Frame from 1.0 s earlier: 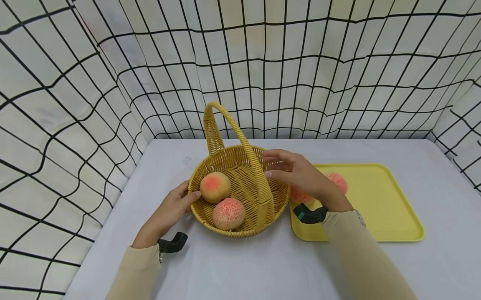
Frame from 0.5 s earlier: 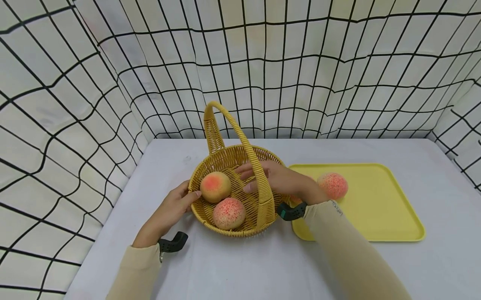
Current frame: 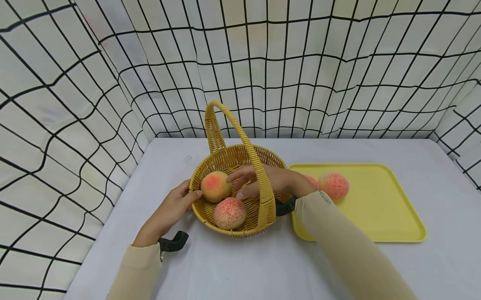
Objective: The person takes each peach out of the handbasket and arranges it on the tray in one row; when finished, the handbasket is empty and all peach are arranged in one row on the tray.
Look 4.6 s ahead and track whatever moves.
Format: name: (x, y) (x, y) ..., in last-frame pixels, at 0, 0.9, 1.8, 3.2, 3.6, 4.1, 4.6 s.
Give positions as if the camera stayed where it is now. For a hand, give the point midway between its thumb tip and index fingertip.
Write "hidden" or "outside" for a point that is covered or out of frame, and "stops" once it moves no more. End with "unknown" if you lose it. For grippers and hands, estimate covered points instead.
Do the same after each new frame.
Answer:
pale peach with pink speckles: (230, 213) (229, 214) (229, 214) (241, 199) (246, 195) (255, 190) (265, 183)
right hand: (223, 189) (218, 207) (218, 212) (227, 195) (233, 191) (242, 185) (255, 178)

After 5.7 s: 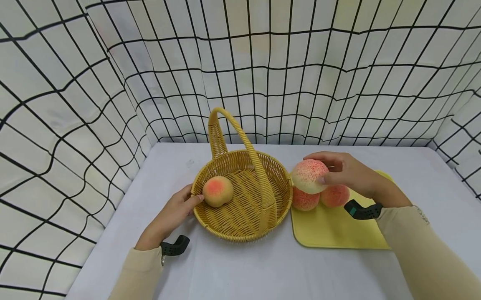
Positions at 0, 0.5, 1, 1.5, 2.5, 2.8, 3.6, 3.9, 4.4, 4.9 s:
pale peach with pink speckles: (310, 176) (335, 175) (356, 175) (366, 179) (363, 187) (362, 188) (362, 191) stops
right hand: (301, 171) (327, 166) (347, 168) (356, 172) (353, 179) (352, 180) (351, 183) (351, 184) stops

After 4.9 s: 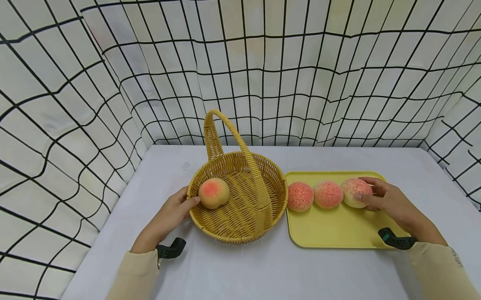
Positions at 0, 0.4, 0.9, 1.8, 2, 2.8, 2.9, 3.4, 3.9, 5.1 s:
right hand: (345, 187) (345, 187) (348, 182) (301, 149) (278, 145) (223, 157) (219, 158) (209, 171) (204, 182) (203, 190)

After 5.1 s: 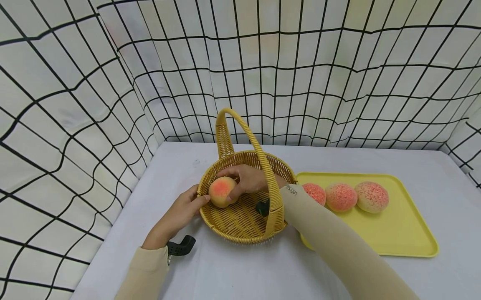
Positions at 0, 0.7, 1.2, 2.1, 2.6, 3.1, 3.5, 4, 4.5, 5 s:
smooth yellow peach with red blush: (223, 192) (224, 192) (224, 191) (245, 175) (263, 170) (286, 168) (310, 168) (345, 169) (373, 169) (394, 176)
right hand: (213, 189) (213, 190) (214, 188) (234, 173) (254, 166) (275, 164) (300, 164) (336, 164) (366, 165) (385, 172)

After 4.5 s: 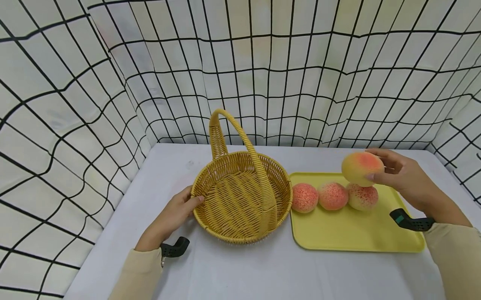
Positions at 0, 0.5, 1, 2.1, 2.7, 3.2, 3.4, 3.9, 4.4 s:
smooth yellow peach with red blush: (362, 168) (382, 175) (392, 181) (393, 190) (392, 192) stops
right hand: (355, 164) (374, 171) (384, 176) (382, 185) (385, 185) (386, 187) stops

